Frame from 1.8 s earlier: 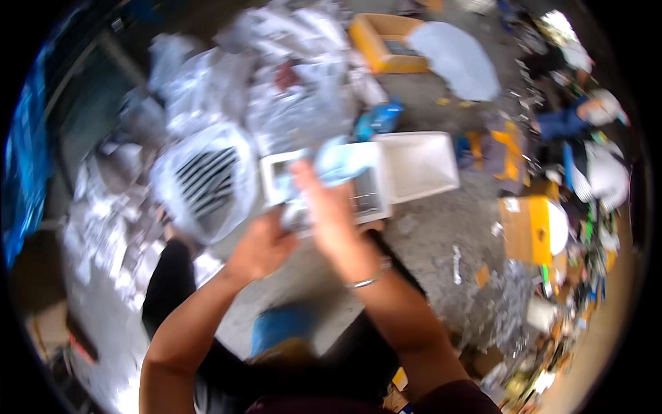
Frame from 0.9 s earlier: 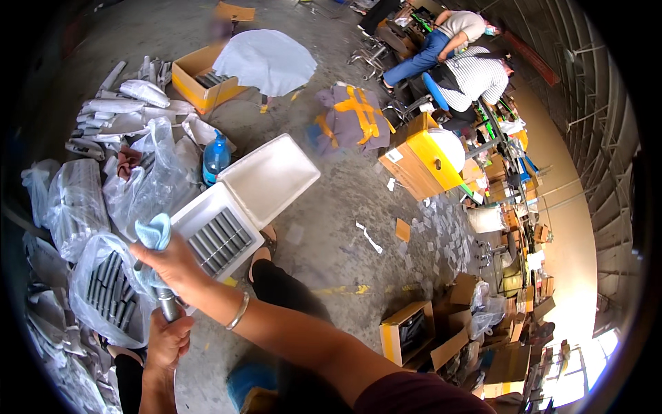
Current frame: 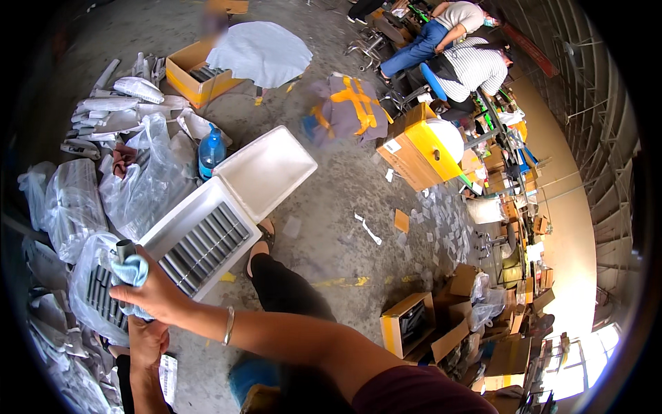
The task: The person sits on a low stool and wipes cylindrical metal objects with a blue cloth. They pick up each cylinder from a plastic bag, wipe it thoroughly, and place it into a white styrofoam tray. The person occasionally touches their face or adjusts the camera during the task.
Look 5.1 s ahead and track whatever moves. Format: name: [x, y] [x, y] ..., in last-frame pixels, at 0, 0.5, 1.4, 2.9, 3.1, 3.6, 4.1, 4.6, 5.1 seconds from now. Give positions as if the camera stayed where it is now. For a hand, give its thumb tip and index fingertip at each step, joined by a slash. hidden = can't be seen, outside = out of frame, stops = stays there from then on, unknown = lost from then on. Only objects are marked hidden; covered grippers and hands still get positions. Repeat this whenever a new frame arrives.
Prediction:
light blue cloth: [130, 273] [142, 247] [130, 283] [128, 302] [129, 305] [139, 307] [203, 244] [199, 258] [197, 263]
grey metal cylinder: [132, 279] [149, 294] [135, 272] [111, 284] [112, 288] [124, 291] [194, 236] [192, 264] [192, 271]
left hand: [169, 318]/[164, 318] [183, 328]/[168, 325] [164, 303]/[153, 287] [111, 304]/[108, 274] [101, 294]/[104, 272] [119, 294]/[117, 285] [131, 304]/[127, 288] [121, 302]/[118, 285] [103, 302]/[103, 285]
right hand: [111, 291]/[116, 253] [117, 260]/[122, 230] [112, 292]/[119, 255] [136, 313]/[127, 277] [139, 317]/[129, 283] [151, 310]/[116, 267] [206, 254]/[192, 210] [202, 266]/[191, 233] [199, 268]/[182, 238]

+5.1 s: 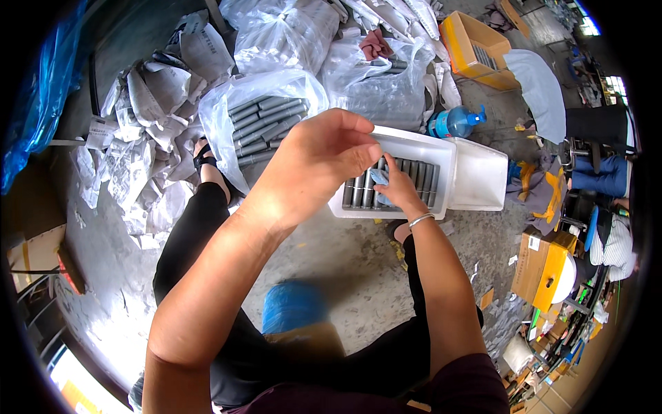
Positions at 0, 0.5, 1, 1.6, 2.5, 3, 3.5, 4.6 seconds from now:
light blue cloth: [380, 182] [416, 209] [342, 293] [375, 278] [363, 225] [392, 197] [419, 153] [442, 212]
grey metal cylinder: hidden hidden hidden [272, 128] [341, 206] [378, 180] [429, 156] [431, 201]
left hand: [380, 151]/[372, 131] [341, 127]/[335, 115] [271, 182]/[267, 170] [266, 140]/[254, 126] [365, 185]/[344, 174] [404, 164]/[382, 165] [407, 196]/[396, 216] [400, 275]/[403, 257]
right hand: [377, 187]/[388, 153] [406, 216]/[416, 197] [365, 280]/[367, 277] [395, 277]/[393, 266] [351, 216]/[341, 196] [375, 186]/[374, 157] [498, 174]/[435, 130] [458, 196]/[424, 176]

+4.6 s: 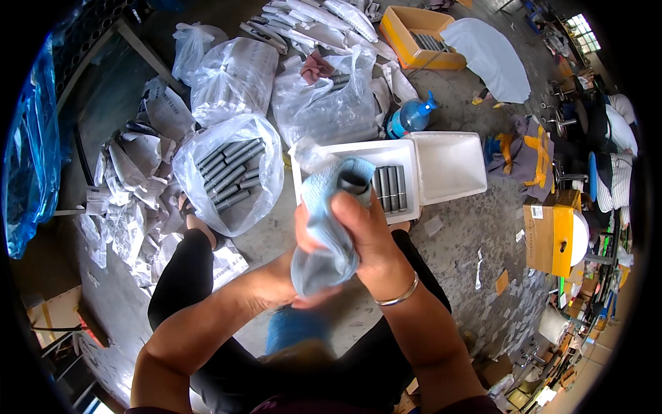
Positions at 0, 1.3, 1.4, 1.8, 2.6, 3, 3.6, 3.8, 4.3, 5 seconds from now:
light blue cloth: [329, 223] [357, 199] [352, 198] [351, 191] [295, 230] [280, 276] [282, 277] [284, 280] [295, 254] [344, 204]
grey metal cylinder: [339, 212] [374, 186] [371, 186] [367, 174] [275, 191] [256, 225] [255, 224] [252, 228] [259, 171] [250, 149]
left hand: [335, 286]/[346, 268] [322, 247]/[336, 261] [326, 243]/[334, 256] [327, 231]/[329, 247] [233, 139]/[264, 136] [228, 136]/[265, 138] [212, 126]/[258, 123] [197, 132]/[258, 119] [251, 167]/[279, 155] [256, 167]/[280, 138]
right hand: [333, 204]/[310, 193] [389, 162]/[353, 181] [382, 159]/[352, 173] [378, 153]/[350, 155] [282, 222]/[297, 205] [258, 265]/[266, 259] [261, 266]/[270, 263] [282, 258]/[263, 270] [279, 238]/[282, 226] [339, 192]/[333, 177]

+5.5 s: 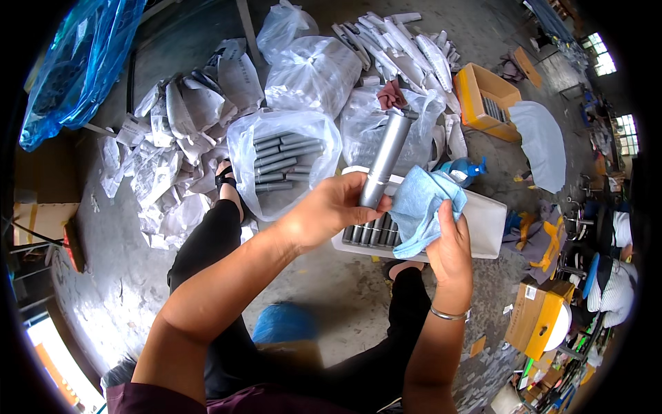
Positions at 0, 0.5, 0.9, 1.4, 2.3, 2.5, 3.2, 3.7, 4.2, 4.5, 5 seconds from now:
light blue cloth: [422, 209] [423, 207] [424, 199] [443, 203] [417, 203] [440, 204] [398, 229] [404, 233] [388, 279] [393, 277] [402, 239]
grey metal cylinder: [386, 160] [395, 175] [411, 205] [433, 212] [425, 193] [452, 193] [389, 228] [388, 221] stops
left hand: [381, 217]/[387, 192] [378, 231]/[381, 201] [380, 251]/[384, 217] [389, 230]/[396, 227] [382, 231]/[383, 212] [381, 219]/[382, 201] [368, 203]/[367, 191] [361, 196]/[361, 184] [276, 204]/[273, 199] [267, 197]/[269, 193] [284, 194]/[281, 190]
right hand: [448, 199]/[432, 185] [453, 198]/[434, 181] [458, 196]/[439, 176] [484, 199]/[459, 172] [424, 198]/[424, 183] [442, 196]/[472, 174] [388, 226]/[403, 201] [399, 220]/[404, 206] [383, 268]/[387, 243] [391, 269]/[395, 241] [414, 230]/[420, 213]

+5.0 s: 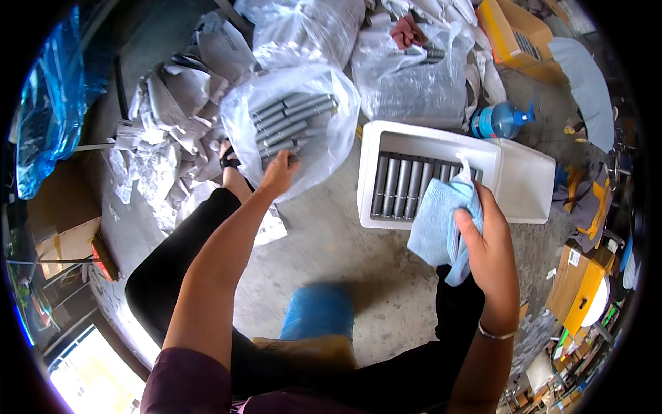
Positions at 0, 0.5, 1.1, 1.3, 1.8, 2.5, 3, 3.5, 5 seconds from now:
light blue cloth: [445, 223] [456, 261] [459, 229] [505, 292] [475, 231] [513, 278] [484, 225] [455, 211] [360, 319]
grey metal cylinder: [281, 158] [436, 277] [452, 231] [479, 284] [460, 229] [477, 280] [465, 231] [480, 198] [358, 277]
left hand: [298, 164]/[294, 158] [403, 298]/[410, 303] [439, 284]/[444, 253] [434, 341]/[447, 319] [430, 288]/[428, 272] [429, 337]/[447, 303] [438, 288]/[434, 263] [434, 257]/[413, 252] [432, 195]/[442, 180]
right hand: [461, 211]/[467, 183] [530, 225]/[465, 182] [481, 179]/[468, 174] [564, 267]/[527, 251] [517, 184]/[482, 188] [564, 247]/[521, 227] [537, 171]/[504, 191] [487, 162]/[471, 169] [348, 313]/[345, 269]

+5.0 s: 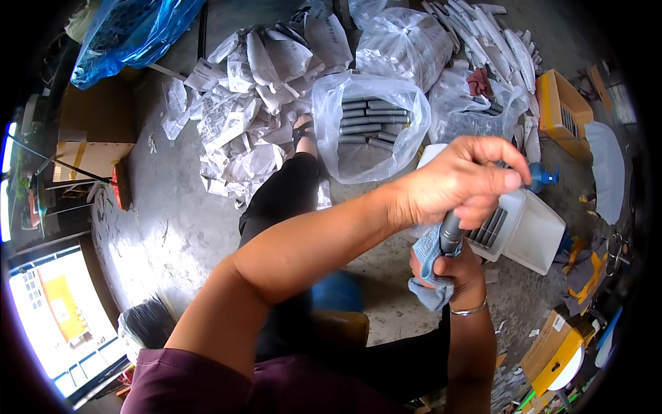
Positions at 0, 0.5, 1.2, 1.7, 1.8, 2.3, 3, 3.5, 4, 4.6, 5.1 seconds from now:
light blue cloth: [431, 267] [432, 261] [419, 254] [433, 261] [442, 260] [458, 239] [525, 204] [521, 196] [518, 195] [516, 194] [512, 193]
grey metal cylinder: [453, 223] [456, 215] [443, 202] [449, 203] [453, 194] [481, 143] [522, 205] [519, 202] [517, 193] [517, 199] [516, 199]
left hand: [513, 170]/[513, 170] [510, 170]/[512, 176] [489, 140]/[489, 148] [477, 107]/[499, 125] [467, 97]/[496, 119] [486, 152]/[499, 150] [488, 242]/[493, 230] [483, 237]/[488, 217] [482, 221]/[488, 206] [480, 232]/[486, 206] [486, 238]/[492, 221]
right hand: [431, 255]/[425, 230] [431, 236]/[427, 230] [418, 228]/[420, 222] [452, 248]/[421, 242] [465, 249]/[426, 244] [446, 239]/[449, 225] [572, 201]/[541, 168] [568, 198]/[543, 170] unknown

